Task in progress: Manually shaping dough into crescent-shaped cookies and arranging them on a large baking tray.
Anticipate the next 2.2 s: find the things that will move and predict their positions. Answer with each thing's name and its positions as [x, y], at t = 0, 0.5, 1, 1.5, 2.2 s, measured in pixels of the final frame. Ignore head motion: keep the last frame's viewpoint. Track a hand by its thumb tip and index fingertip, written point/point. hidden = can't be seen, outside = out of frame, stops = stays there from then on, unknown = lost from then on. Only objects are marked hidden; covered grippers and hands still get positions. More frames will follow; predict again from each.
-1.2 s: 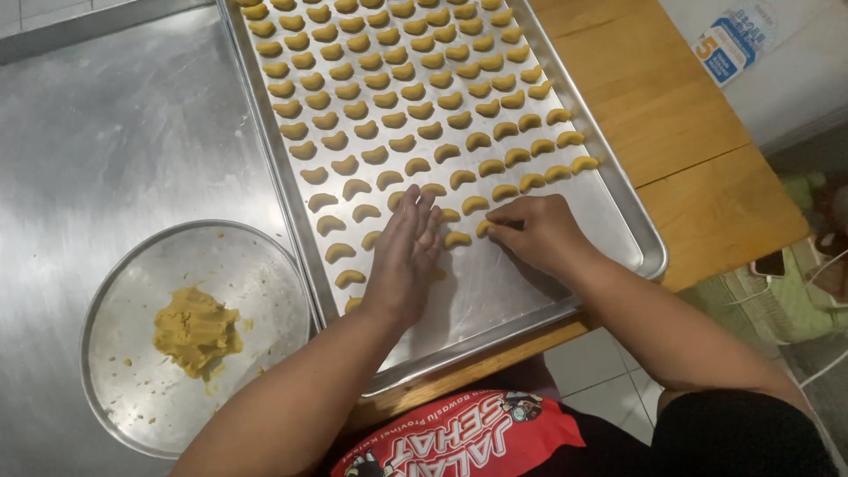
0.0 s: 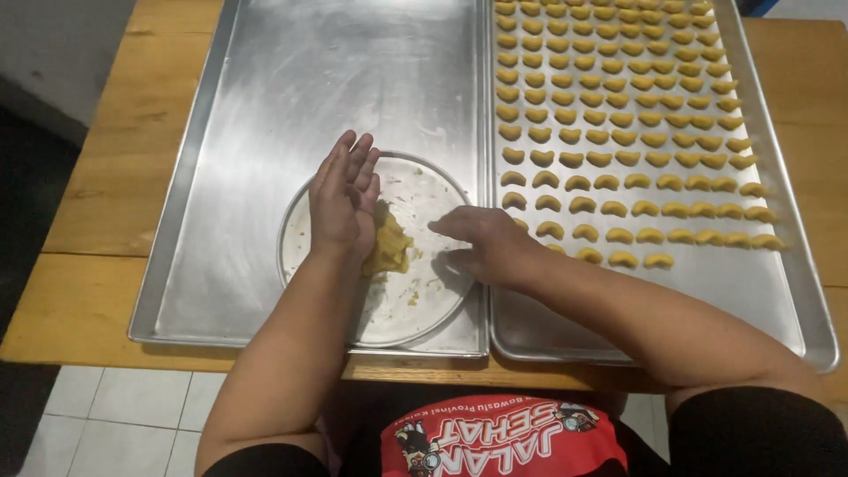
left hand: [340, 149]/[347, 132] [352, 151]/[359, 137] [355, 150]/[365, 140] [381, 162]/[429, 164] [364, 164]/[453, 163]
right hand: [448, 254]/[432, 225] [391, 242]/[377, 229] [408, 227]/[405, 226] [425, 216]/[422, 198] [428, 218]/[420, 206]

